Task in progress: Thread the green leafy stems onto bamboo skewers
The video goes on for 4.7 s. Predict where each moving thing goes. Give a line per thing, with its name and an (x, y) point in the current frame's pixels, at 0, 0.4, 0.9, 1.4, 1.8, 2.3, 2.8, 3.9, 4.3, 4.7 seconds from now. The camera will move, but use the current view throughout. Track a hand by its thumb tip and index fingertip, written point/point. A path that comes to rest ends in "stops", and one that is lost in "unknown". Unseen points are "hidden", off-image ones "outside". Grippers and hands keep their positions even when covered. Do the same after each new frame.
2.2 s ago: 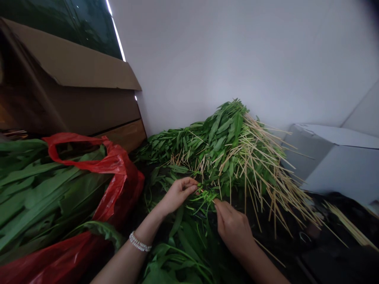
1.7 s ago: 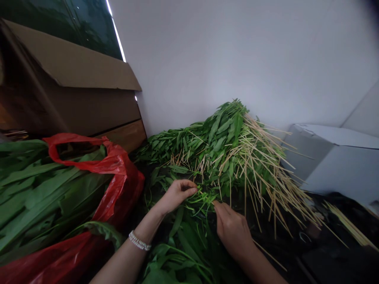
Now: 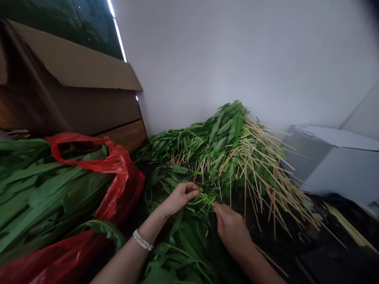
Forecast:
bamboo skewer with leafy stems: (210, 201) (210, 201) (209, 202) (209, 202) (209, 201) (198, 220) (197, 221) (210, 197) stops
left hand: (203, 192)/(200, 195) (203, 193)/(200, 196) (204, 193)/(200, 196) (203, 194)/(200, 197) (202, 193)/(201, 195) (197, 189)/(200, 187) (189, 194)/(201, 182) (197, 182)/(198, 181) stops
right hand: (220, 210)/(210, 206) (221, 212)/(211, 203) (219, 211)/(209, 207) (220, 213)/(209, 206) (218, 211)/(209, 206) (208, 225)/(206, 231) (207, 226)/(204, 232) (221, 208)/(212, 199) stops

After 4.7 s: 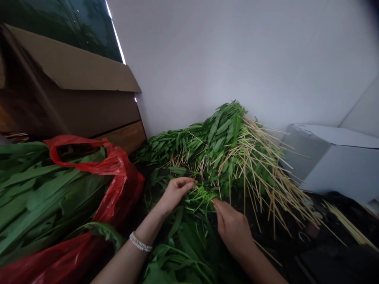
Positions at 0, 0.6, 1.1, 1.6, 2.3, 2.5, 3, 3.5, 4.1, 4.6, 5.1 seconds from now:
bamboo skewer with leafy stems: (208, 196) (208, 196) (208, 199) (207, 194) (218, 160) (220, 158) (197, 173) (185, 166) (191, 143) (221, 84) hidden
left hand: (197, 183)/(197, 182) (198, 185)/(199, 182) (199, 190)/(199, 190) (197, 190)/(196, 185) (184, 187)/(182, 167) (181, 184)/(179, 166) (181, 175)/(178, 160) (178, 170)/(176, 166) (193, 196)/(198, 189) (192, 197)/(197, 193) (191, 196)/(196, 194)
right hand: (220, 208)/(210, 200) (219, 208)/(210, 200) (219, 210)/(209, 201) (219, 206)/(212, 198) (234, 196)/(229, 191) (236, 195)/(229, 191) (225, 202)/(218, 197) (225, 201)/(218, 197) (236, 185)/(229, 179) (267, 135)/(261, 127) unknown

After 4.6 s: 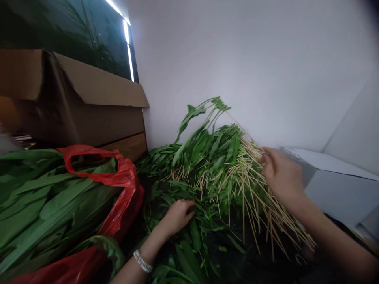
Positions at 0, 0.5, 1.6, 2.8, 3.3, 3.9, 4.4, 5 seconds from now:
bamboo skewer with leafy stems: (226, 113) hidden (239, 137) hidden hidden hidden hidden hidden
single bamboo skewer: hidden hidden hidden hidden hidden hidden (224, 215) (213, 215)
small bunch of bamboo skewers: hidden hidden hidden hidden hidden (249, 261) (266, 258) (266, 258)
left hand: (193, 213)/(198, 210) (192, 213)/(197, 210) (182, 204)/(189, 197) (185, 198)/(190, 189) (187, 196)/(191, 190) (203, 227)/(205, 226) (203, 211)/(203, 209) (195, 196)/(193, 195)

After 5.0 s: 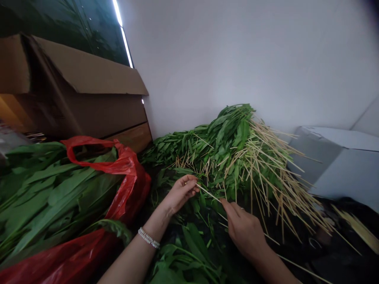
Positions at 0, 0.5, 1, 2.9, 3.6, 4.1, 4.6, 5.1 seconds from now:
green leafy stem: (195, 197) (194, 194) (193, 196) (204, 195) (197, 194) (201, 196) stops
green leafy stem: hidden hidden hidden (196, 184) (179, 197) (183, 197) (183, 199) (184, 201)
left hand: (198, 181)/(197, 181) (194, 179)/(196, 176) (197, 181)/(197, 177) (202, 183)/(205, 185) (191, 178)/(194, 176) (198, 180)/(197, 178) (200, 181)/(199, 179) (201, 183)/(199, 180)

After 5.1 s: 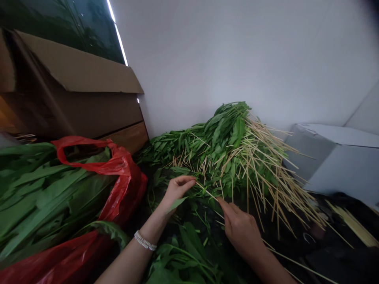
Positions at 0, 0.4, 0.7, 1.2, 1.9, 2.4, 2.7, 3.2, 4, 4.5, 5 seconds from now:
single bamboo skewer: (215, 199) (214, 200) (215, 199) (214, 199) (213, 201) (222, 193) (222, 191) (222, 191) (219, 193) (216, 196) (216, 196)
green leafy stem: (181, 200) (183, 204) (182, 203) (190, 196) (191, 196) hidden hidden hidden hidden hidden hidden
green leafy stem: hidden hidden hidden hidden hidden hidden hidden (185, 174) (184, 181) (193, 188) (194, 190)
left hand: (197, 182)/(196, 179) (199, 184)/(197, 182) (197, 181)/(196, 180) (198, 183)/(196, 182) (195, 184)/(194, 183) (196, 185)/(200, 179) (192, 194)/(202, 182) (189, 178)/(191, 175) (192, 180)/(195, 177) (196, 179)/(197, 178) (196, 180)/(199, 179)
right hand: (228, 212)/(217, 198) (227, 213)/(217, 199) (227, 213)/(216, 199) (226, 213)/(215, 200) (226, 215)/(214, 200) (233, 207)/(224, 194) (235, 205)/(226, 193) (234, 206)/(225, 192) (231, 208)/(222, 195) (230, 210)/(218, 196) (230, 210)/(219, 196)

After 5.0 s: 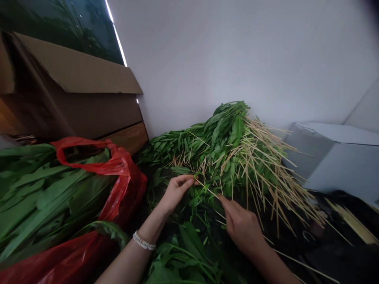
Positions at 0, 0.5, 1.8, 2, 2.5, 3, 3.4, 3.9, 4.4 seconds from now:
single bamboo skewer: (216, 196) (216, 196) (214, 199) (214, 199) (219, 195) (224, 192) (223, 192) (217, 194) (216, 196)
green leafy stem: (193, 189) (193, 190) (194, 195) (195, 197) (198, 191) hidden hidden hidden hidden
green leafy stem: hidden hidden hidden hidden hidden (208, 198) (203, 198) (192, 187) (193, 190)
left hand: (195, 179)/(198, 178) (195, 179)/(198, 180) (198, 184)/(197, 183) (200, 186)/(200, 187) (199, 183)/(200, 182) (206, 203)/(215, 192) (204, 189)/(206, 187) (191, 177)/(191, 173) (195, 180)/(195, 178)

